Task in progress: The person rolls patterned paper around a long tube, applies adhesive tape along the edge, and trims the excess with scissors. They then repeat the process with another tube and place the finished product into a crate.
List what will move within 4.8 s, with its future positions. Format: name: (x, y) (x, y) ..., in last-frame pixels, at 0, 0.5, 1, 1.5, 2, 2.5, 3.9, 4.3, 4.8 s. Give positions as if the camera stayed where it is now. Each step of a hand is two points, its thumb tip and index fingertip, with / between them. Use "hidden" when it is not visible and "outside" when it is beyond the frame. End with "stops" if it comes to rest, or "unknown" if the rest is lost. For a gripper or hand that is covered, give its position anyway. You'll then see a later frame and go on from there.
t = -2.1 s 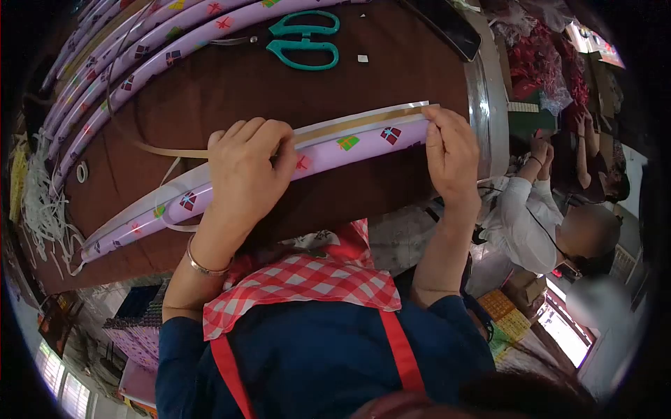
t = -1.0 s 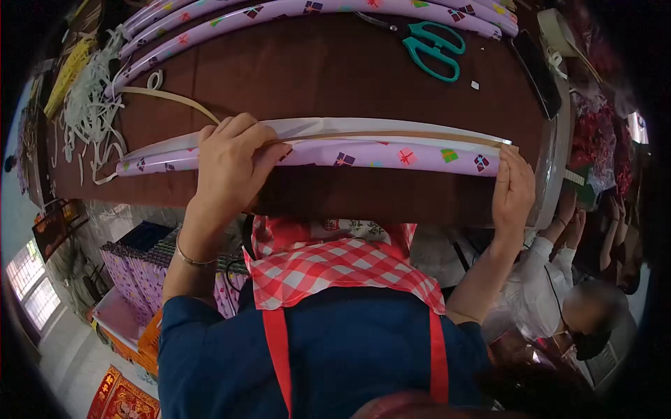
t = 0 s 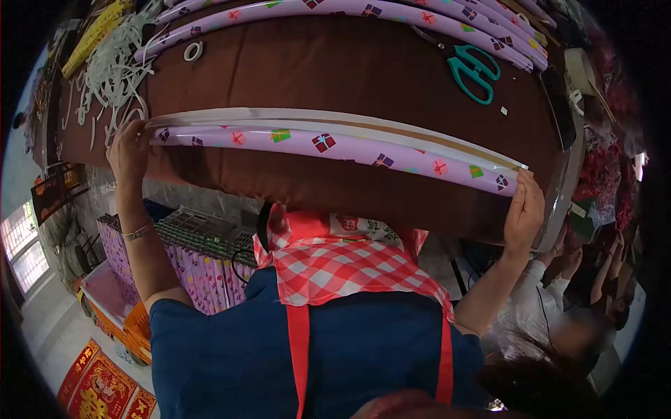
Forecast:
purple patterned paper tube: (346, 150) (347, 148) (346, 148) (349, 153) (347, 153) (349, 153) (280, 144) (291, 143) (304, 144)
long brown paper strip: (349, 125) (349, 122) (349, 124) (354, 130) (351, 126) (352, 125) (303, 116) (293, 114) (323, 114)
left hand: (147, 124)/(143, 123) (152, 132)/(151, 115) (254, 129)/(250, 121) (253, 124)/(246, 123) (254, 116)/(245, 117) (258, 113)/(245, 114) (215, 123)/(209, 116) (146, 126)/(143, 125) (129, 121)/(128, 119)
right hand: (522, 186)/(520, 175) (522, 185)/(519, 174) (522, 185)/(518, 175) (522, 185)/(520, 175) (523, 186)/(520, 176) (523, 186)/(520, 174) (283, 157)/(265, 134) (311, 155)/(288, 130) unknown

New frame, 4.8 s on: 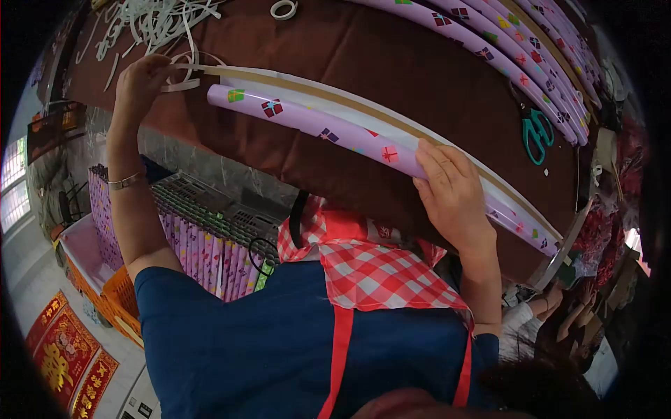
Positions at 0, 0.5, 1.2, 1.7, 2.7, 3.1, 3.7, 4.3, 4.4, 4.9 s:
white tape backing strip: (185, 75) (185, 75) (185, 75) (185, 75) (178, 71) (152, 89) stops
left hand: (170, 65)/(167, 63) (148, 61)/(144, 59) (258, 82)/(259, 65) (249, 74)/(244, 58) (153, 58)/(147, 57) (211, 71)/(209, 68) (221, 71)/(218, 74) (228, 67)/(224, 69) stops

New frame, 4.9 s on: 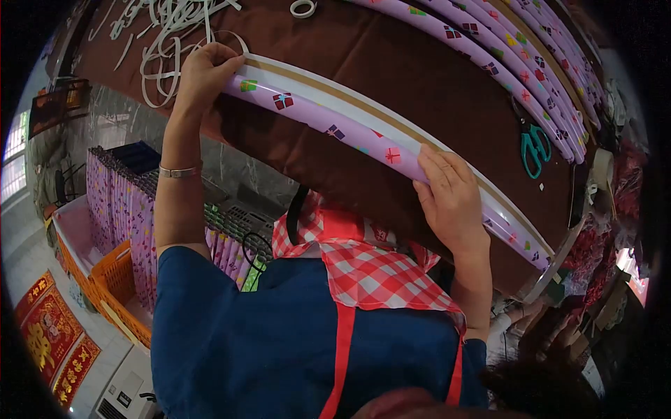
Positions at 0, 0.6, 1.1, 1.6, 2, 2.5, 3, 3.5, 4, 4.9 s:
purple patterned paper tube: (403, 161) (403, 161) (401, 161) (400, 160) (401, 162) (400, 161) (446, 182) (443, 181) (442, 175) (428, 197)
white tape backing strip: (166, 71) (159, 68) (196, 47) (189, 33) (199, 23) hidden hidden hidden hidden hidden
left hand: (241, 58)/(235, 59) (217, 49)/(207, 43) (199, 26)/(194, 23) outside (174, 52)/(171, 51) outside (384, 162)/(412, 137) (363, 139)/(384, 126) (383, 155)/(390, 122) (361, 170)/(365, 158)

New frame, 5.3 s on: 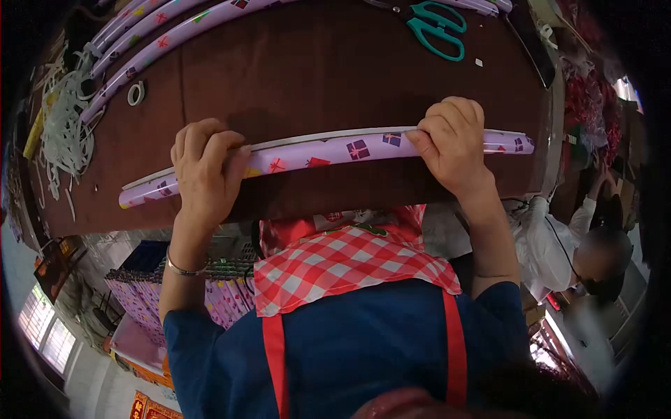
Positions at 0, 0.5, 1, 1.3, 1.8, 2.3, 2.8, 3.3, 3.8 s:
purple patterned paper tube: (329, 152) (321, 117) (270, 108) (265, 108) (312, 96) (352, 94) (316, 90) (289, 99) (283, 93)
left hand: (242, 146)/(237, 139) (238, 77)/(232, 67) (343, 123)/(320, 71) (178, 140)/(153, 114) (252, 130)/(233, 80) (252, 121)/(248, 80) (161, 147)/(133, 122) (284, 144)/(249, 87) (187, 139)/(172, 108)
right hand: (408, 134)/(423, 129) (381, 91)/(397, 89) (357, 96)/(361, 80) (357, 92)/(362, 76) (297, 129)/(292, 82) (437, 106)/(467, 68) (489, 106)/(520, 78) (435, 110)/(452, 69) (380, 99)/(381, 63)

